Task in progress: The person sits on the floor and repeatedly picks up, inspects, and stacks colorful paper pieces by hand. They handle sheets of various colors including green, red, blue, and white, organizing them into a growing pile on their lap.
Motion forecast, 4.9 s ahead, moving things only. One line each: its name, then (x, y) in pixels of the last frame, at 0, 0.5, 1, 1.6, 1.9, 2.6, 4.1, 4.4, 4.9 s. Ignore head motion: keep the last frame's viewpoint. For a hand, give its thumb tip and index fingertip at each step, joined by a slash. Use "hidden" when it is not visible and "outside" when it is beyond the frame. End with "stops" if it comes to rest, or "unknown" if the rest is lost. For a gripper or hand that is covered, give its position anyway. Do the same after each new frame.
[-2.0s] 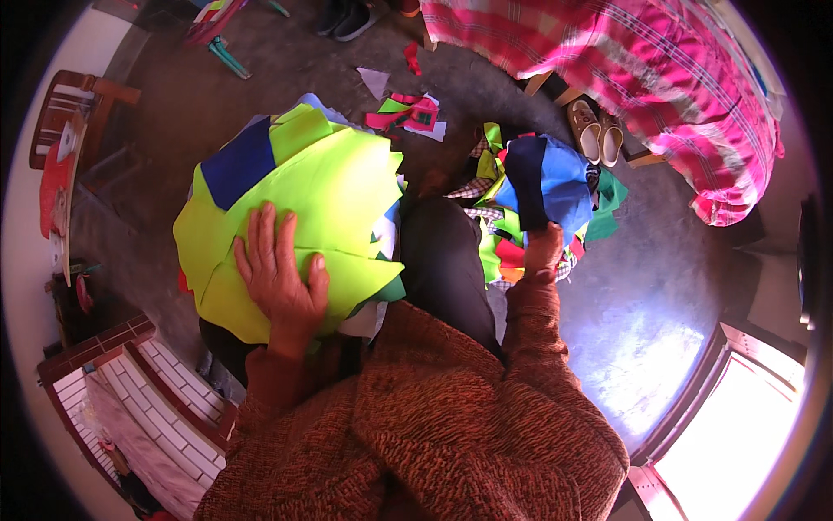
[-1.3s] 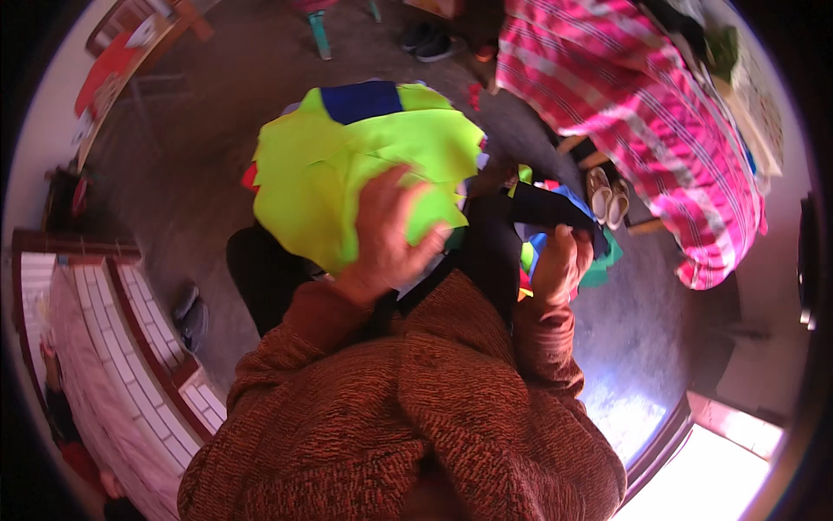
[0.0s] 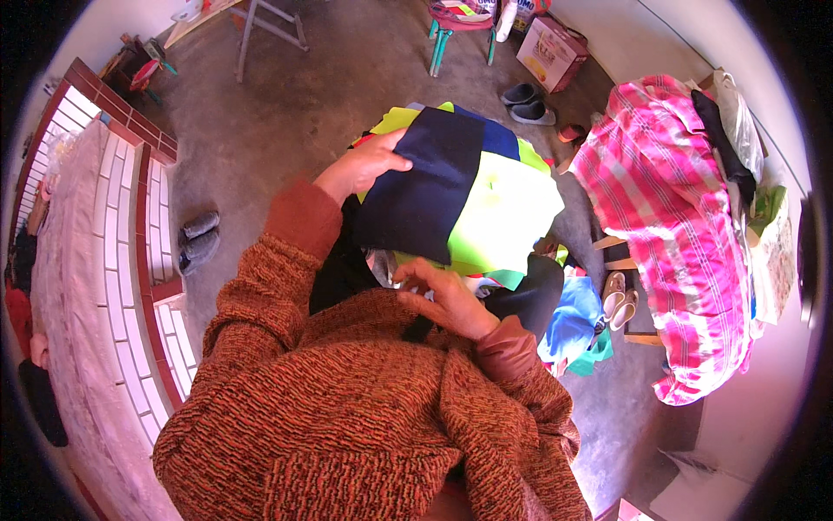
dark navy fabric piece: (420, 185) (424, 182) (418, 176) (419, 172) (421, 168) (422, 171) (450, 204) stops
left hand: (413, 166)/(432, 132) (418, 152)/(427, 138) (403, 148)/(410, 134) (426, 108)/(425, 109) (428, 109)/(431, 101) (417, 103)/(417, 74) (459, 140)/(453, 110) (453, 142)/(450, 123) (450, 143)/(450, 124)
right hand: (404, 298)/(400, 278) (420, 306)/(420, 294) (417, 308)/(417, 295) (420, 308)/(420, 299) (420, 306)/(420, 297) (421, 307)/(422, 296) (578, 309)/(576, 302) (548, 353)/(546, 351) (520, 320)/(544, 330)

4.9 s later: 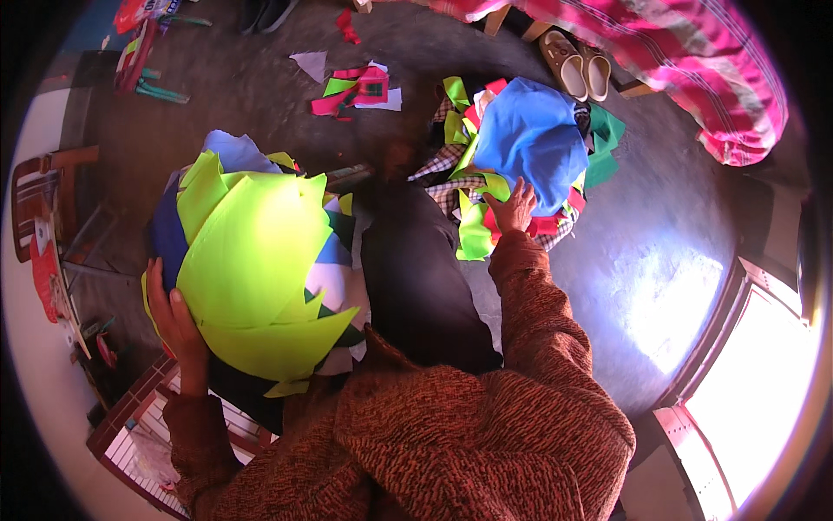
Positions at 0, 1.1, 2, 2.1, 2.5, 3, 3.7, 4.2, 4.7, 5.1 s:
large light blue fabric piece: (531, 141) (540, 120) (543, 134) (538, 151) (534, 164) (533, 174) (534, 170) (649, 258) (382, 241) (380, 228)
bunch of neon green fabric scraps: (484, 180) (505, 145) (486, 152) (471, 170) (460, 183) stops
brown patterned fabric scrap: hidden (509, 132) (519, 156) (508, 168) (510, 180) stops
left hand: (173, 291)/(159, 262) (173, 295)/(159, 264) (175, 293)/(159, 263) (173, 292)/(158, 261) (172, 290)/(160, 261) (170, 293)/(158, 263) (176, 275)/(161, 251) (184, 263)/(165, 244) (188, 260)/(167, 245) (176, 306)/(156, 285)
right hand: (486, 198)/(522, 179) (562, 169)/(559, 159) (516, 197)/(511, 179) (493, 220)/(486, 201) (487, 229)/(502, 207) (526, 222)/(538, 222) (562, 214)/(563, 215) (622, 229)/(624, 215) (365, 277)/(370, 265) (372, 270)/(380, 254)

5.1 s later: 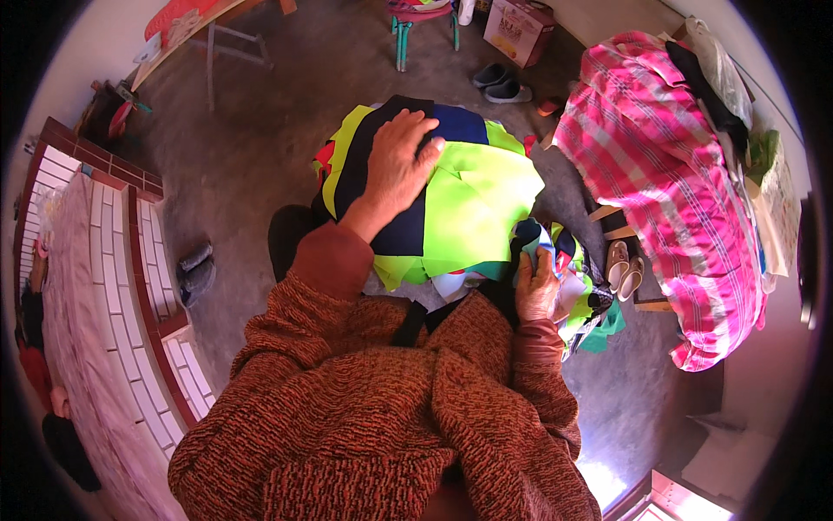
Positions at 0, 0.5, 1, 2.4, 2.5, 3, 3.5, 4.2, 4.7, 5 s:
large light blue fabric piece: (534, 242) (537, 246) (536, 262) (499, 266) (503, 247) (483, 94) (428, 179) stops
left hand: (441, 147)/(431, 124) (451, 187)/(440, 150) (510, 285)/(516, 274) (447, 200)/(460, 193) (452, 169)/(462, 165) (348, 29)/(363, 23) (344, 162)/(343, 152) (342, 199)/(328, 173) (328, 210)/(322, 187) (330, 211)/(323, 187)
right hand: (524, 254)/(535, 249) (530, 256)/(542, 249) (522, 278)/(531, 261) (606, 305)/(595, 282) (630, 288)/(618, 267) (646, 168)/(632, 141) (511, 235)/(502, 234) (522, 238)/(513, 249) (522, 238)/(510, 251) (515, 241)/(506, 247)

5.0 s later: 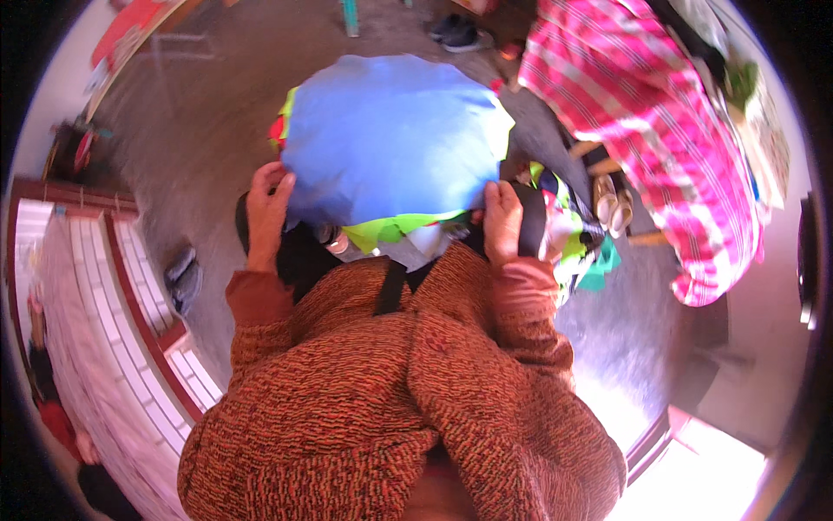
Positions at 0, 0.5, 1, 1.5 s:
left hand: (292, 186)/(281, 164) (301, 154)/(284, 127) (424, 121)/(421, 88) (423, 123)/(423, 91)
right hand: (488, 183)/(480, 191) (476, 183)/(472, 190) (516, 188)/(514, 184) (555, 245)/(551, 246)

